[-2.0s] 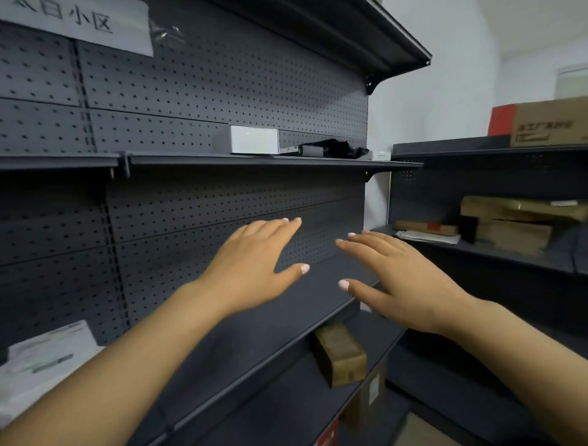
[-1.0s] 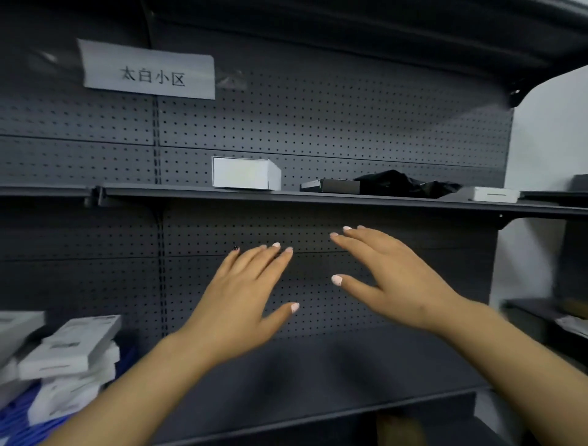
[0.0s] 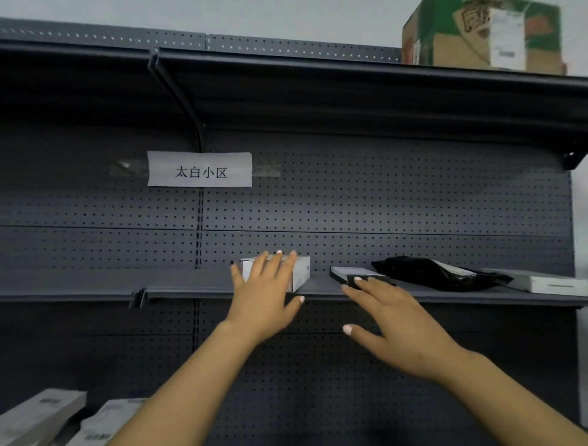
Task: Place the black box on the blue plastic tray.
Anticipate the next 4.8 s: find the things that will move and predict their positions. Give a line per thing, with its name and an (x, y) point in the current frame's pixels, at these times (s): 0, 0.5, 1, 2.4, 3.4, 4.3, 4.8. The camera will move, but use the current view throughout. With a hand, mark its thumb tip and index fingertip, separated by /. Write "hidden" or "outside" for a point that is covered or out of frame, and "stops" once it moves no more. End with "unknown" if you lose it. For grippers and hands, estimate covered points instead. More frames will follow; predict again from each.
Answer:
thick white box: (277, 272) (295, 263) (295, 266) (228, 354) outside outside outside
flat black box with white label: (358, 277) (358, 277) (350, 278) (350, 373) outside outside outside
left hand: (302, 291)/(293, 245) (319, 306)/(316, 270) (318, 302)/(317, 270) outside/(249, 393) outside outside outside
right hand: (344, 322)/(341, 277) (358, 311)/(357, 272) (344, 298)/(349, 266) outside/(355, 400) outside outside outside

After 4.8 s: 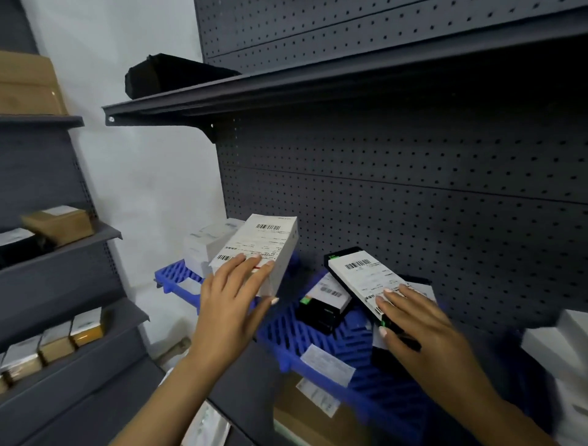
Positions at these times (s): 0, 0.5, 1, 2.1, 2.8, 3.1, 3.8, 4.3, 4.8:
thick white box: (258, 251) (222, 217) (213, 215) hidden hidden hidden hidden hidden hidden
flat black box with white label: (371, 288) (335, 272) (330, 281) (338, 283) stops
left hand: (273, 297)/(266, 263) (253, 260)/(256, 239) (249, 255)/(253, 236) outside unknown
right hand: (380, 325)/(377, 294) (323, 300)/(330, 278) (311, 304)/(321, 291) unknown

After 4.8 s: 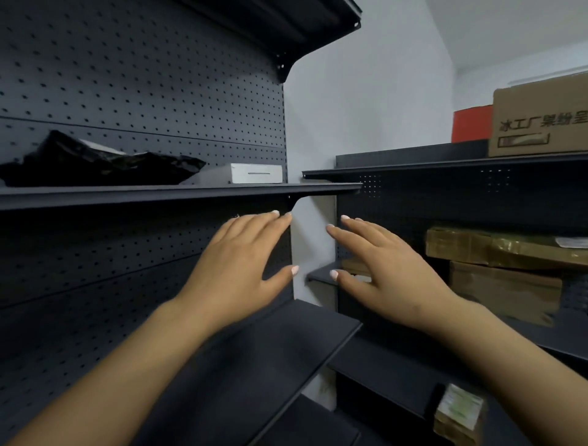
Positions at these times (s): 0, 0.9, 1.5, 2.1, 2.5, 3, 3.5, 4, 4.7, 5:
flat white box with barcode label: (241, 174) (263, 163) (283, 167) (326, 260) (205, 431) hidden hidden hidden hidden hidden
left hand: (297, 266)/(287, 215) (270, 183)/(245, 144) (269, 203)/(273, 172) (350, 316)/(315, 252) outside unknown
right hand: (330, 271)/(325, 222) (272, 184)/(265, 153) (298, 193)/(293, 155) (355, 296)/(337, 261) outside/(244, 435) unknown

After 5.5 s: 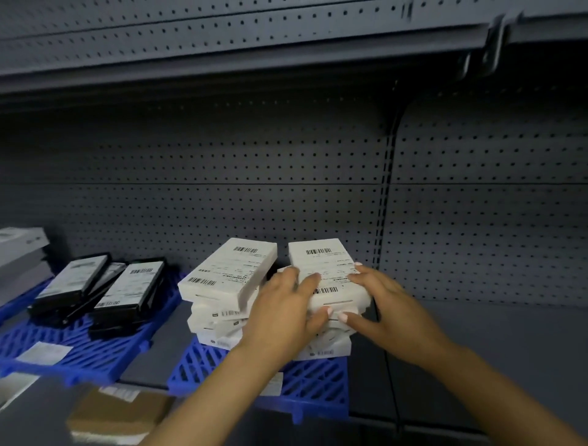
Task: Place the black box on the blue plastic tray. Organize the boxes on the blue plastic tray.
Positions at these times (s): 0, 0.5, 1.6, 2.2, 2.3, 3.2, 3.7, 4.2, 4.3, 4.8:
flat white box with barcode label: (230, 271) (230, 271) (230, 271) (230, 271) (236, 267) (242, 251) (243, 250) (242, 250) (243, 252) (247, 251)
flat white box with barcode label: (223, 306) (223, 306) (223, 306) (223, 306) (223, 306) (232, 284) (236, 282) (241, 281) (241, 282) (246, 283)
flat white box with barcode label: (213, 324) (213, 324) (213, 324) (213, 324) (209, 294) (220, 278) (224, 280) (240, 295) stops
flat white box with barcode label: (219, 335) (219, 335) (219, 335) (219, 335) (221, 322) (229, 301) (231, 299) (234, 303) stops
flat white box with barcode label: (233, 336) (233, 336) (233, 336) (233, 336) (231, 338) (237, 315) stops
left hand: (327, 306)/(317, 273) (312, 337)/(293, 281) (187, 362)/(179, 307) (196, 336)/(196, 299) (196, 334)/(197, 301) (200, 311)/(210, 283) (212, 310)/(211, 282) (215, 305)/(213, 281) (214, 305)/(213, 284) (217, 313)/(216, 286)
right hand: (341, 317)/(344, 273) (352, 359)/(349, 295) (203, 405)/(236, 345) (204, 365)/(242, 332) (206, 362)/(248, 326) (217, 340)/(249, 302) (220, 339)/(252, 299) (227, 341)/(254, 295) stops

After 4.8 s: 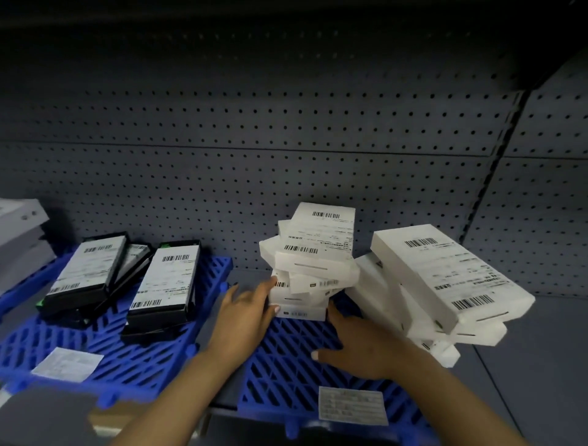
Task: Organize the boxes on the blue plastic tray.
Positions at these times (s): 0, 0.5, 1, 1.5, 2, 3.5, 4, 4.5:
flat white box with barcode label: (317, 237) (318, 239) (314, 239) (294, 239) (297, 237) (295, 233) (297, 233) (291, 231)
flat white box with barcode label: (322, 279) (318, 279) (317, 280) (295, 277) (287, 274) (291, 269) (293, 270) (289, 272)
flat white box with barcode label: (305, 290) (297, 277) (293, 277) (300, 293) (296, 289) stops
flat white box with barcode label: (300, 313) (297, 312) (297, 314) (295, 316) (290, 314) (289, 314) (290, 314) (285, 317)
left hand: (276, 310)/(274, 279) (277, 296)/(277, 278) (301, 303)/(279, 253) (285, 292)/(280, 260) (270, 280)/(275, 255) (268, 265)/(268, 266) (271, 269)/(257, 236) (266, 261)/(264, 228)
right hand: (307, 352)/(321, 289) (301, 348)/(314, 294) (297, 348)/(316, 286) (313, 321)/(318, 308) (312, 321)/(315, 302) (318, 271)/(328, 270) (325, 267)/(330, 233) (315, 252)/(316, 224)

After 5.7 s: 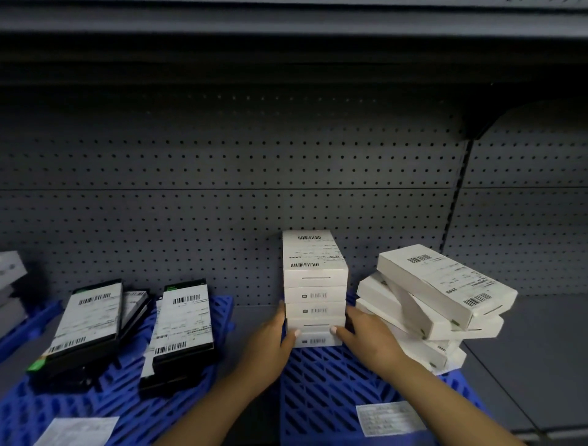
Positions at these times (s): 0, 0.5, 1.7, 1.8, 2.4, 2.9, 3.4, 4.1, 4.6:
flat white box with barcode label: (447, 283) (447, 283) (447, 283) (447, 283) (447, 283) (434, 267) (424, 268) (421, 265) (414, 263)
flat white box with barcode label: (315, 310) (314, 310) (295, 308) stops
flat white box with barcode label: (315, 324) (314, 325) (289, 323) stops
flat white box with barcode label: (316, 339) (314, 340) (337, 338) stops
flat white box with barcode label: (452, 326) (452, 326) (452, 326) (452, 326) (452, 326) (433, 303) (423, 302) (418, 298) (409, 296)
flat white box with barcode label: (421, 317) (421, 317) (421, 317) (421, 317) (421, 317) (426, 316) (418, 314) (424, 309) (416, 306)
flat white box with barcode label: (423, 345) (423, 345) (423, 345) (423, 345) (423, 345) (490, 330) (475, 322) (491, 318) (476, 313)
flat white box with barcode label: (441, 361) (441, 361) (441, 361) (441, 361) (441, 361) (443, 345) (433, 335) (443, 335) (433, 333)
left hand: (299, 325)/(293, 293) (296, 329)/(289, 295) (365, 369)/(348, 309) (388, 373)/(368, 311) (447, 378)/(392, 336) (393, 340)/(374, 311) (384, 331)/(374, 324) (403, 327)/(386, 316) (387, 329)/(374, 338)
right hand: (332, 322)/(333, 309) (332, 334)/(333, 325) (423, 400)/(404, 341) (460, 405)/(435, 354) (498, 404)/(474, 372) (471, 383)/(438, 336) (462, 376)/(433, 331) (474, 359)/(435, 322) (466, 364)/(435, 324)

